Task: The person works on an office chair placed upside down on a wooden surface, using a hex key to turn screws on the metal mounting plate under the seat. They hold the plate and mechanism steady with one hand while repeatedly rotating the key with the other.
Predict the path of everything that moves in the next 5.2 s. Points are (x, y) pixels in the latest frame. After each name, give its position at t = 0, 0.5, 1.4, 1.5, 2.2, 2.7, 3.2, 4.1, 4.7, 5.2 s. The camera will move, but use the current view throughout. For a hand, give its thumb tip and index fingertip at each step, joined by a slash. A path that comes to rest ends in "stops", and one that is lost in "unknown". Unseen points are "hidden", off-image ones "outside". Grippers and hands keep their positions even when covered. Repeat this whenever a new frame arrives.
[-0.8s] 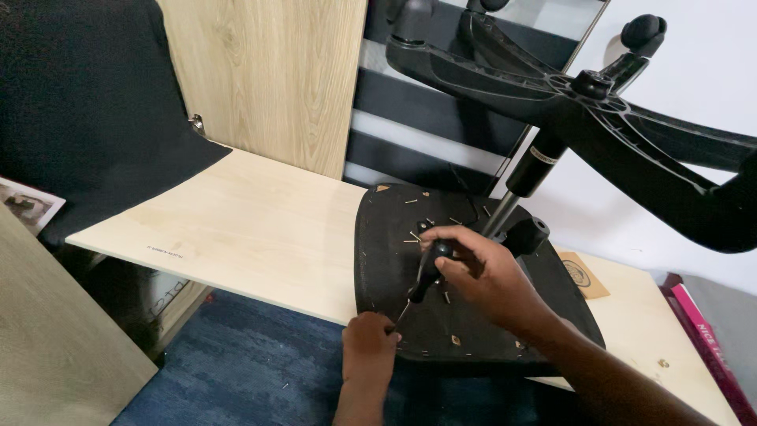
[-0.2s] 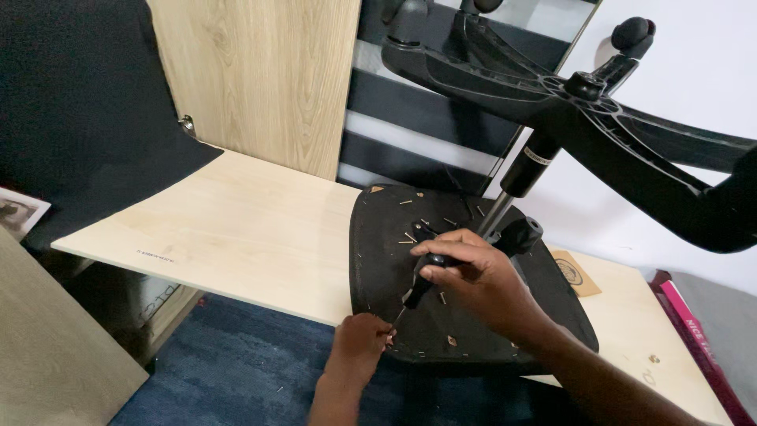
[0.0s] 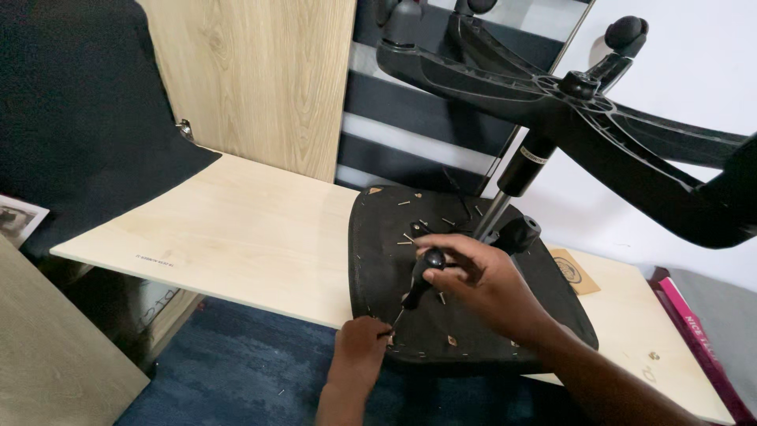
black-handled screwdriver: (418, 283) (406, 296) (411, 285) (415, 289) (415, 292) (425, 291) (423, 289) stops
right hand: (432, 277)/(420, 246) (416, 292)/(399, 263) (415, 272)/(415, 250) (413, 282)/(419, 258) (426, 295)/(406, 260) (432, 290)/(417, 260) (434, 289)/(418, 258) (436, 277)/(418, 256) (434, 271)/(422, 246) (436, 276)/(426, 250)

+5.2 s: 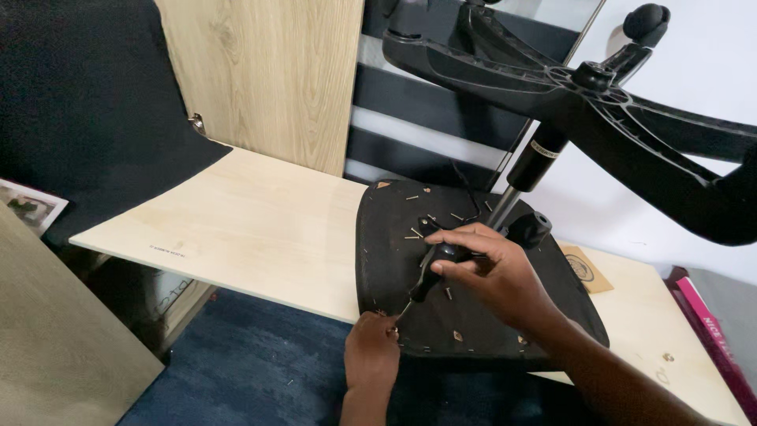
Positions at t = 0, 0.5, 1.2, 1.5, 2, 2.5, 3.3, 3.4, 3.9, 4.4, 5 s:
black-handled screwdriver: (426, 279) (422, 285) (418, 290) (418, 285) (420, 285) (412, 285) stops
right hand: (438, 270)/(429, 245) (435, 280)/(424, 252) (431, 286)/(418, 259) (434, 282)/(411, 251) (429, 276)/(424, 251) (424, 278)/(407, 251) (427, 277)/(424, 246) (418, 280)/(419, 249) (422, 279)/(418, 244) (428, 278)/(417, 244) (423, 275)/(411, 245)

